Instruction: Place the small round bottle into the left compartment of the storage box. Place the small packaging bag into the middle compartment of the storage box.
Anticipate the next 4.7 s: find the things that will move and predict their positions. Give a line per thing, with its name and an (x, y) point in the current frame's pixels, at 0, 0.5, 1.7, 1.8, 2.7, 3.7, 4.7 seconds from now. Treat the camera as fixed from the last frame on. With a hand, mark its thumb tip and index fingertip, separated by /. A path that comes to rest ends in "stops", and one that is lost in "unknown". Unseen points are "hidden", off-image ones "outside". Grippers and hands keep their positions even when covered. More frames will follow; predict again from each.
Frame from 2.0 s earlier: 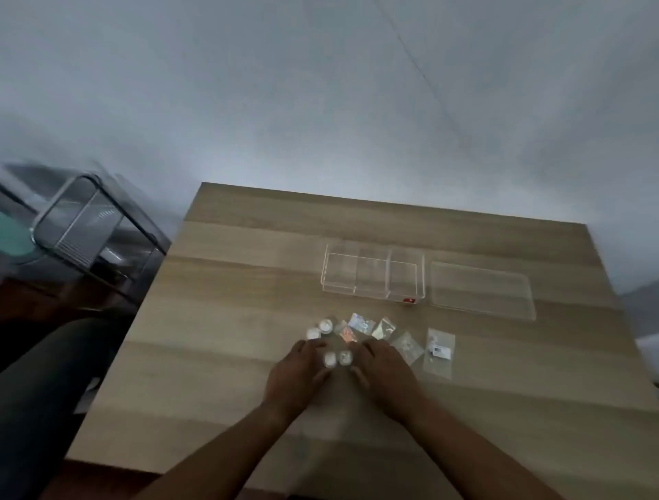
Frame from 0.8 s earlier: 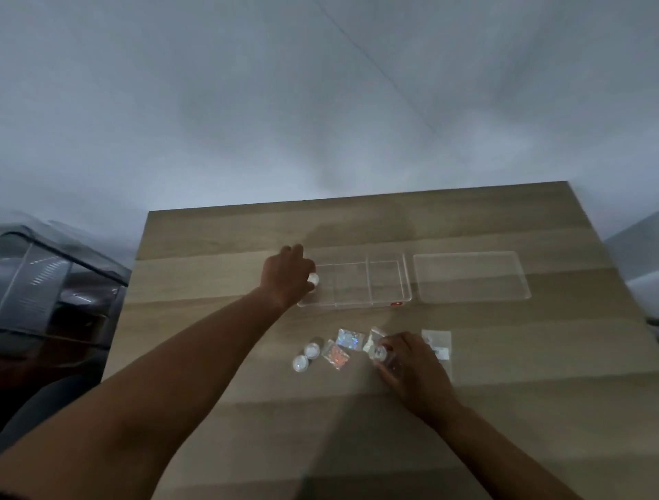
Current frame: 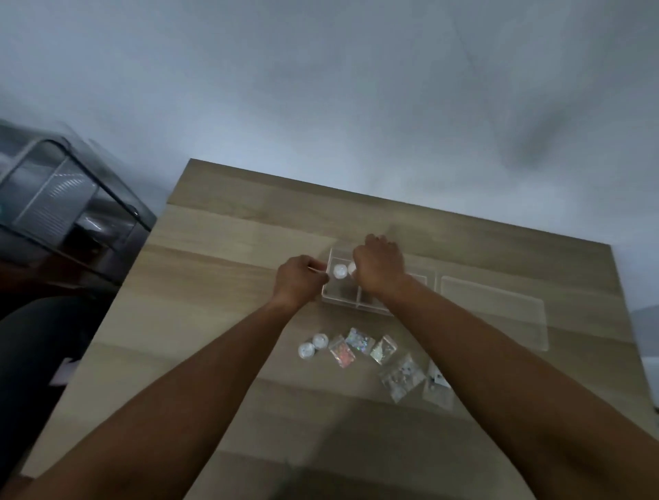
small round white bottle: (306, 350) (306, 350) (342, 275) (343, 282) (336, 288) stops
small round white bottle: (320, 340) (320, 340) (383, 342) (394, 345) (350, 282) (349, 289) (349, 289)
small bag with orange contents: (343, 353) (343, 353) (343, 353) (343, 353) (343, 353) (343, 353) (324, 365)
left hand: (324, 276)/(323, 269) (315, 278)/(316, 277) (346, 280)/(349, 266) (344, 282)/(350, 273) (323, 283)/(325, 271) (311, 276)/(308, 289) (324, 349)/(327, 343)
right hand: (359, 263)/(361, 257) (351, 268)/(351, 258) (381, 353)/(387, 336) (392, 356)/(398, 340) (350, 284)/(356, 272) (370, 306)/(374, 314) (366, 350)/(371, 334)

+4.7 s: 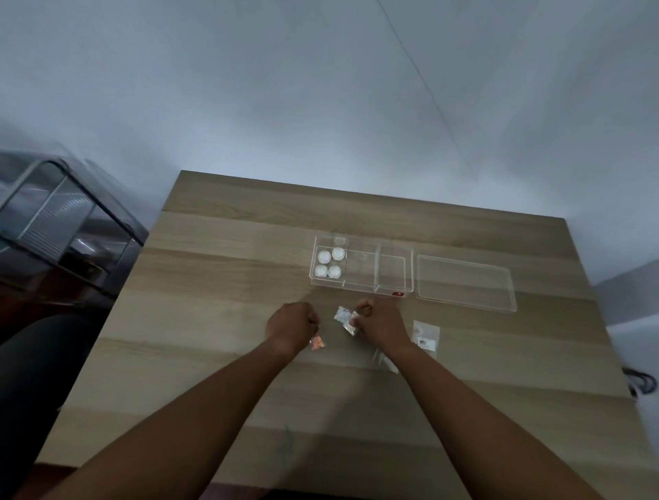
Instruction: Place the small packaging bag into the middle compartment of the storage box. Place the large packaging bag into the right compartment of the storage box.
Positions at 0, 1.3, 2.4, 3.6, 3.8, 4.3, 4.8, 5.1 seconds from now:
small bag with orange contents: (316, 341) (363, 265) hidden (361, 262) stops
small blue and silver bags: (348, 320) (411, 316) (359, 273) stops
large clear bag with white label: (424, 339) (424, 339) (424, 339) (428, 344) (427, 341) (438, 349) (440, 350) (444, 346)
left hand: (315, 326)/(318, 321) (366, 252)/(375, 258) (311, 262)/(310, 247) (396, 349)/(386, 329) (388, 344)/(384, 337) (384, 351)/(385, 344) (385, 345)/(382, 341) (380, 342)/(381, 338)
right hand: (353, 323)/(357, 310) (419, 323)/(418, 323) (363, 262)/(361, 264) (418, 345)/(441, 338) (418, 344)/(432, 343) (441, 350)/(439, 355) (443, 352)/(443, 357) (450, 348)/(450, 352)

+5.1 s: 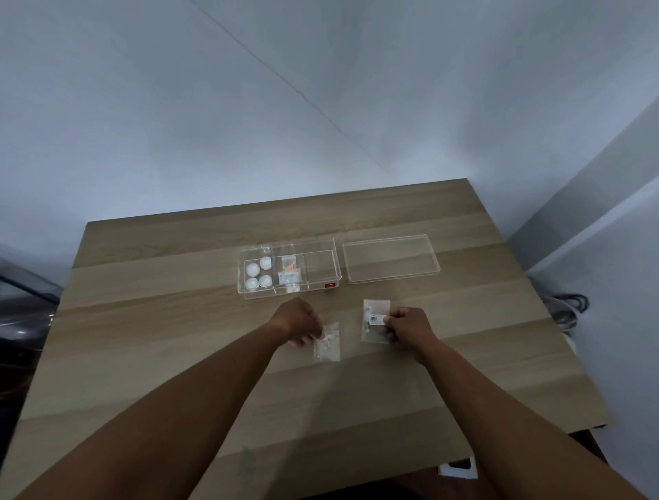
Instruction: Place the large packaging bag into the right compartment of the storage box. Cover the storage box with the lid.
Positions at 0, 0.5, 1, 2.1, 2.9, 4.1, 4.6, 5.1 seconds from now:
large clear bag of small parts: (326, 342) (321, 258) (326, 266) (319, 274) hidden hidden hidden hidden
large clear bag with white label: (376, 321) (377, 306) (402, 304) (315, 261) (317, 266) stops
clear plastic lid: (390, 259) (390, 259) (390, 259) (390, 259) (386, 257) (315, 241) (289, 263) (288, 265)
left hand: (320, 335)/(318, 330) (310, 258)/(309, 253) (326, 260)/(319, 256) (234, 282)/(235, 268) (368, 256)/(369, 243) (261, 246)/(251, 221) (231, 274)/(228, 245) (235, 285)/(232, 255)
right hand: (387, 321)/(385, 325) (386, 309)/(388, 309) (413, 306)/(411, 305) (323, 258)/(325, 250) (430, 252)/(430, 249) (362, 245)/(362, 243) (332, 268)/(336, 260) (334, 277)/(333, 261)

